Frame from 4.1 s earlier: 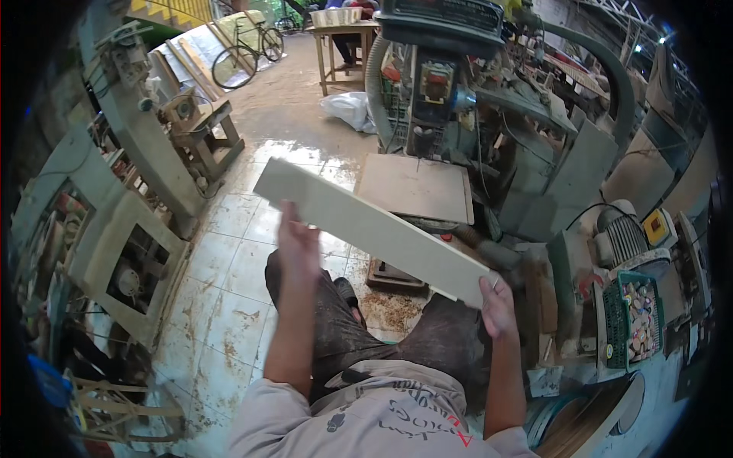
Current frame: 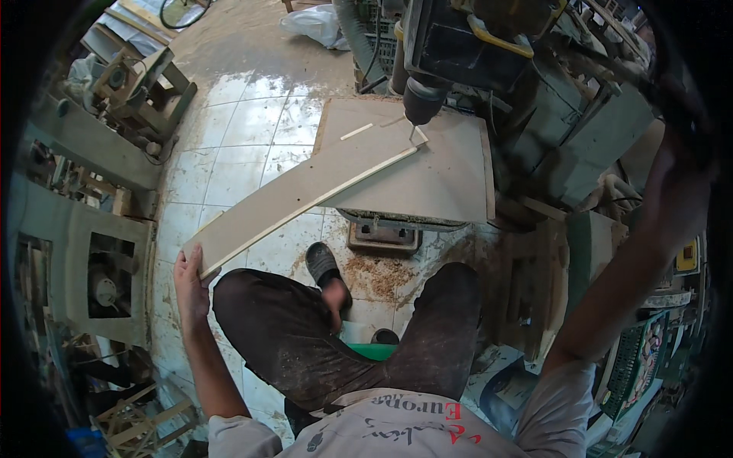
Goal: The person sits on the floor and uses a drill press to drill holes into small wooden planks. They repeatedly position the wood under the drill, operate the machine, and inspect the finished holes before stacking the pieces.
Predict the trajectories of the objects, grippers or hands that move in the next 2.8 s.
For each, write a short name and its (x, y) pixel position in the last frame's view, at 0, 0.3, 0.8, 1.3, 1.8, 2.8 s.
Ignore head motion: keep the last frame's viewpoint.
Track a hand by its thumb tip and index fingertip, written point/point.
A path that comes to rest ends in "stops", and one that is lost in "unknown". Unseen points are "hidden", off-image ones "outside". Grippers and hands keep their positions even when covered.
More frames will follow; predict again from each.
wooden drilling template with edge strips: (307, 192) (307, 190) (307, 190) (310, 187) (357, 255) (398, 156)
drill press feed lever with black grip: (670, 103) (641, 149) (604, 167) hidden hidden hidden
left hand: (196, 246)/(200, 241) (193, 246)/(197, 241) (195, 245)/(199, 241) (195, 256)/(195, 251) (291, 365)/(284, 356) (382, 171)/(378, 125)

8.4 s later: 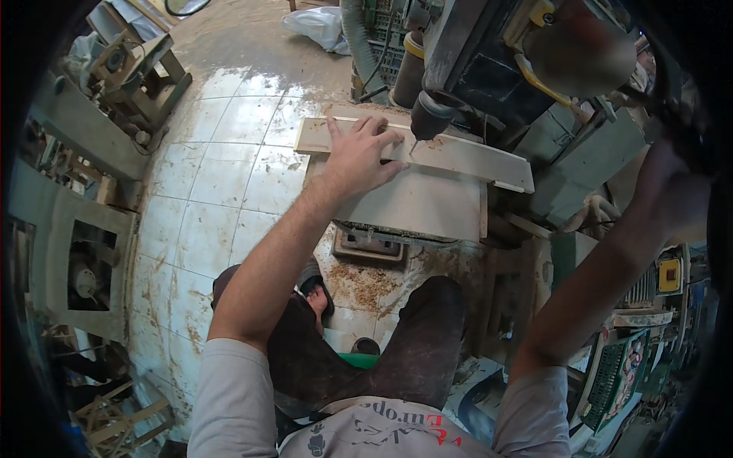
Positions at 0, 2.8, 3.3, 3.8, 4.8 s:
wooden drilling template with edge strips: (418, 152) hidden (301, 158) stops

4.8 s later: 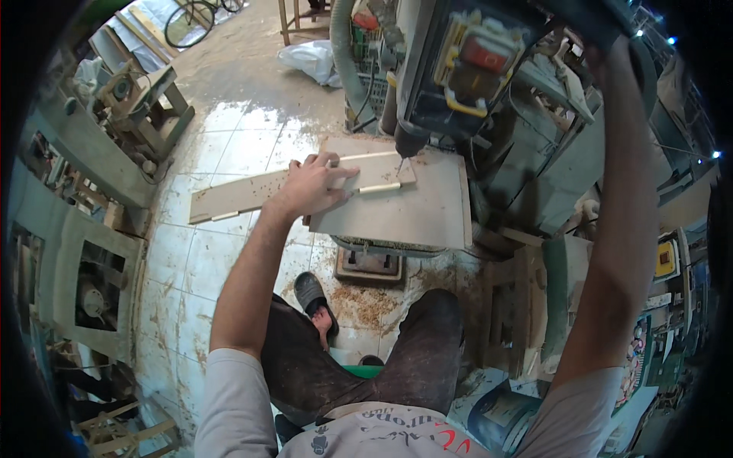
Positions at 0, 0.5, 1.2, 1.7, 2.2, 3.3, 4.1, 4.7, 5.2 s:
wooden drilling template with edge strips: (300, 185) (337, 225) (401, 371) (321, 355) (262, 302) (277, 311) (254, 336) (240, 288) (306, 301)
thin wooden plank: hidden hidden (431, 448) (443, 434) (549, 373) (473, 366) (464, 344) (491, 366) (491, 366)
left hand: (342, 199)/(352, 174) (351, 250)/(374, 219) (406, 378)/(400, 298) (320, 352)/(259, 279) (204, 281)/(170, 251) (210, 293)/(172, 251) (160, 329)/(132, 291) (169, 275)/(139, 241) (235, 274)/(208, 227)
right hand: outside (456, 246)/(479, 207) (401, 393)/(423, 338) (475, 391)/(503, 335) (553, 372)/(574, 361) (448, 393)/(457, 389) (433, 371)/(442, 369) (439, 378)/(448, 374) (562, 452)/(574, 455)

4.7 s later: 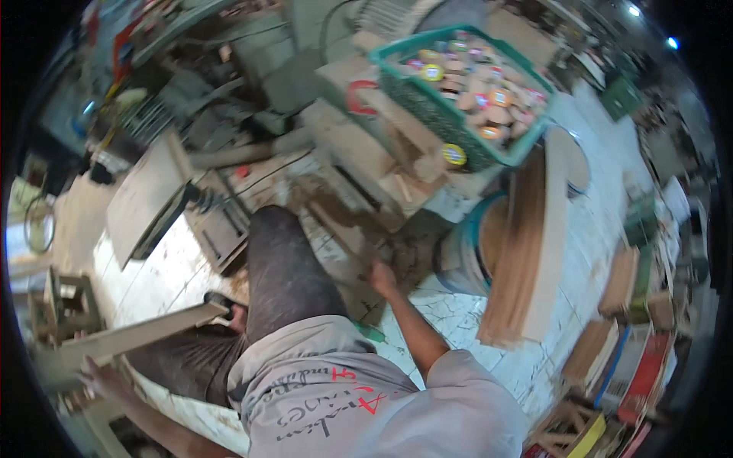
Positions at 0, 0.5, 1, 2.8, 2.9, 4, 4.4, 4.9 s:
wooden drilling template with edge strips: (132, 338) (149, 311) (145, 320) (115, 340) (114, 342) (121, 327) stops
thin wooden plank: (550, 240) (550, 229) (566, 214) (97, 303) (91, 306) (114, 307) (119, 309) (129, 306)
left hand: (86, 355)/(78, 358) (96, 325)/(81, 316) (99, 335)/(87, 329) (83, 346)/(80, 298) (80, 345)/(76, 291) (81, 338)/(79, 290) (84, 338)/(83, 291) (85, 331)/(85, 289)
right hand: (361, 276)/(370, 266) (537, 248)/(562, 238) (559, 254)/(582, 247) (176, 330)/(139, 289) (164, 329)/(129, 288) (185, 333)/(166, 288) (192, 333)/(175, 289) (205, 326)/(185, 288)

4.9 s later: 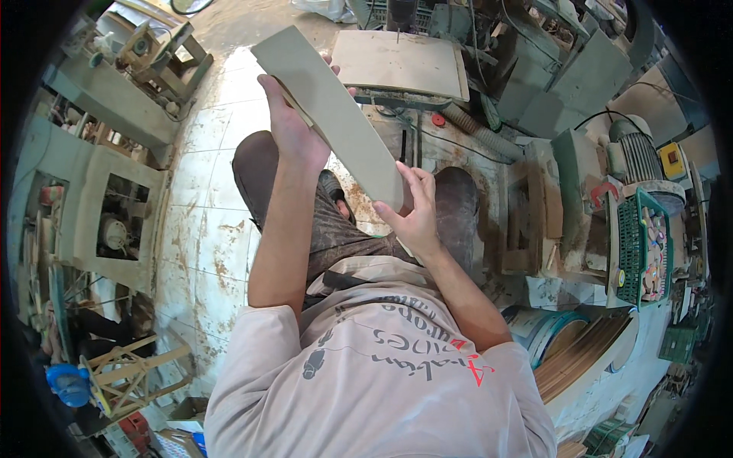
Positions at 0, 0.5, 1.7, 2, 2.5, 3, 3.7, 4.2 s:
wooden drilling template with edge strips: (312, 126) (326, 137) (316, 176) (316, 122) (376, 124) (306, 108) (322, 107) (330, 89)
thin wooden plank: (332, 118) (343, 123) (313, 189) (304, 135) (377, 138) (292, 122) hidden hidden
left hand: (257, 80)/(309, 54) (299, 63)/(313, 48) (174, 126)/(189, 107) (206, 107)/(238, 74) (365, 154)/(359, 121) (203, 119)/(232, 75) (208, 139)/(212, 134) (267, 138)/(266, 110)
right hand: (376, 206)/(400, 164) (390, 214)/(413, 170) (430, 263)/(433, 243) (432, 228)/(434, 214) (426, 195)/(462, 105) (398, 203)/(394, 170) (366, 109)/(349, 91) (336, 101)/(318, 89)

